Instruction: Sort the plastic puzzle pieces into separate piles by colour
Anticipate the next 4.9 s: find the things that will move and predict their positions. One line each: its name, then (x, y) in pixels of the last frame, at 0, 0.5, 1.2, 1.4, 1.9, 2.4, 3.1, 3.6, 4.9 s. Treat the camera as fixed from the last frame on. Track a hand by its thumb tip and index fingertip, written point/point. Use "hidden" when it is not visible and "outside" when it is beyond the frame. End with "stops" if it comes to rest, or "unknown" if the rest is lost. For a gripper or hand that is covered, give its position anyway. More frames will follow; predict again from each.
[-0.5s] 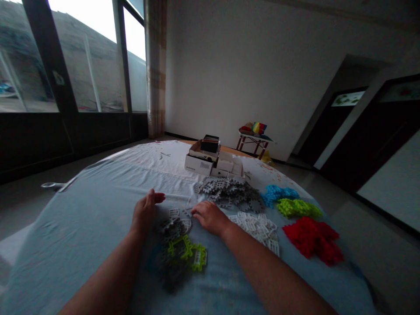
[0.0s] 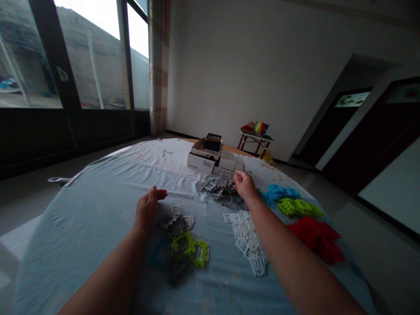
grey puzzle tile: (176, 224) (176, 218) (216, 180) hidden hidden hidden hidden hidden hidden
white window piece: (177, 210) (177, 210) (177, 210) (177, 210) (202, 208) (230, 205) hidden hidden hidden
left hand: (155, 186)/(165, 193) (145, 186)/(160, 191) (147, 186)/(161, 191) (147, 186)/(161, 192) (148, 186)/(161, 192) (152, 185)/(163, 192) (195, 217)/(192, 216) (196, 223)/(189, 218) (192, 225)/(189, 217)
right hand: (235, 177)/(231, 173) (168, 224)/(172, 211) (214, 184)/(212, 173) (204, 194)/(200, 187) (175, 212)/(178, 206) (235, 206)/(232, 203) (262, 217)/(257, 213) (264, 218)/(259, 214) (268, 217)/(262, 213)

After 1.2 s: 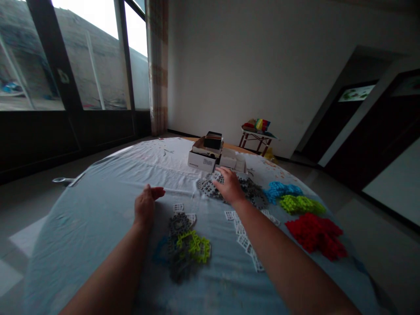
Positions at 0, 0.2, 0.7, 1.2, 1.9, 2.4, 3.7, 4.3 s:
white window piece: (178, 207) (178, 207) (204, 205) (231, 203) hidden hidden hidden hidden
left hand: (149, 185)/(163, 190) (149, 185)/(163, 191) (149, 185)/(163, 190) (153, 184)/(164, 191) (196, 214)/(193, 214) (198, 220)/(191, 216) (194, 222)/(191, 215) unknown
right hand: (214, 182)/(213, 171) (205, 192)/(201, 185) (177, 210)/(179, 204) (236, 203)/(233, 201) (263, 214)/(258, 211) (265, 215)/(260, 211) (270, 214)/(263, 211) (269, 215)/(263, 212)

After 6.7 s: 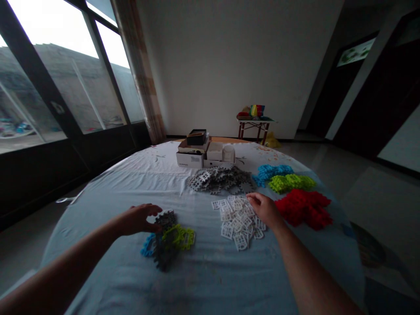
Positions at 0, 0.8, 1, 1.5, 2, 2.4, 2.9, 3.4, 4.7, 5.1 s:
grey puzzle tile: (161, 220) (193, 180) hidden hidden hidden hidden hidden hidden hidden hidden
grey open frame tile: (169, 219) (169, 219) (169, 219) (169, 219) (164, 218) (165, 202) hidden hidden hidden hidden
left hand: (159, 229)/(161, 211) (192, 181)/(189, 185) (198, 170)/(191, 168) (167, 210)/(161, 210) (159, 218)/(156, 219) (163, 199)/(161, 200) (190, 172)/(186, 173) (171, 214)/(162, 213) (166, 210)/(166, 206) (168, 216)/(167, 211)

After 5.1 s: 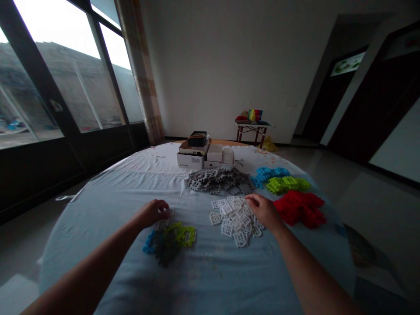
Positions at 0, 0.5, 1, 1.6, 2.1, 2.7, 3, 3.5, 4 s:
bunch of grey tiles: (166, 249) (166, 249) (166, 249) (162, 253) (175, 237) (187, 221) (192, 183) hidden hidden
lime green puzzle tiles: (179, 232) (179, 232) (179, 232) (179, 232) (179, 232) (179, 232) (179, 232) (181, 216) (197, 221)
blue open frame tile: (150, 242) (150, 242) (150, 242) (150, 242) (166, 226) stops
right hand: (249, 201)/(245, 199) (256, 204)/(252, 202) (255, 204)/(251, 202) (159, 263)/(156, 246) (164, 233)/(165, 218) (183, 232)/(179, 220) (193, 184)/(194, 178) (195, 222)/(181, 214) (196, 218)/(188, 217)

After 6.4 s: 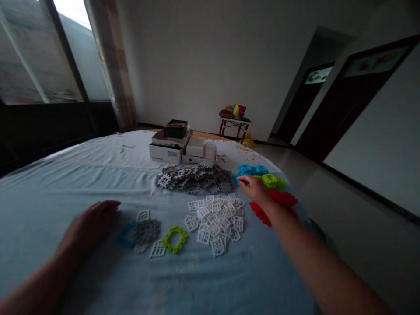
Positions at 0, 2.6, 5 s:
right hand: (240, 183)/(235, 181) (227, 182)/(223, 181) (230, 205)/(224, 202)

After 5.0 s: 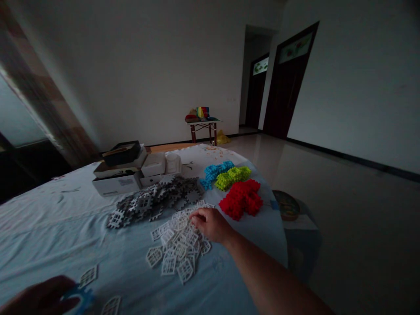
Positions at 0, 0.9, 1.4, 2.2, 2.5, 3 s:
blue open frame tile: hidden (213, 172) (221, 162) hidden hidden hidden
white square window piece: (89, 276) (89, 276) (89, 276) (89, 276) (106, 265) (136, 245)
right hand: (193, 220)/(188, 219) (215, 173)/(214, 170) (224, 161)/(223, 160) (119, 260)/(114, 257) (80, 295)/(81, 290) (132, 252)/(127, 251)

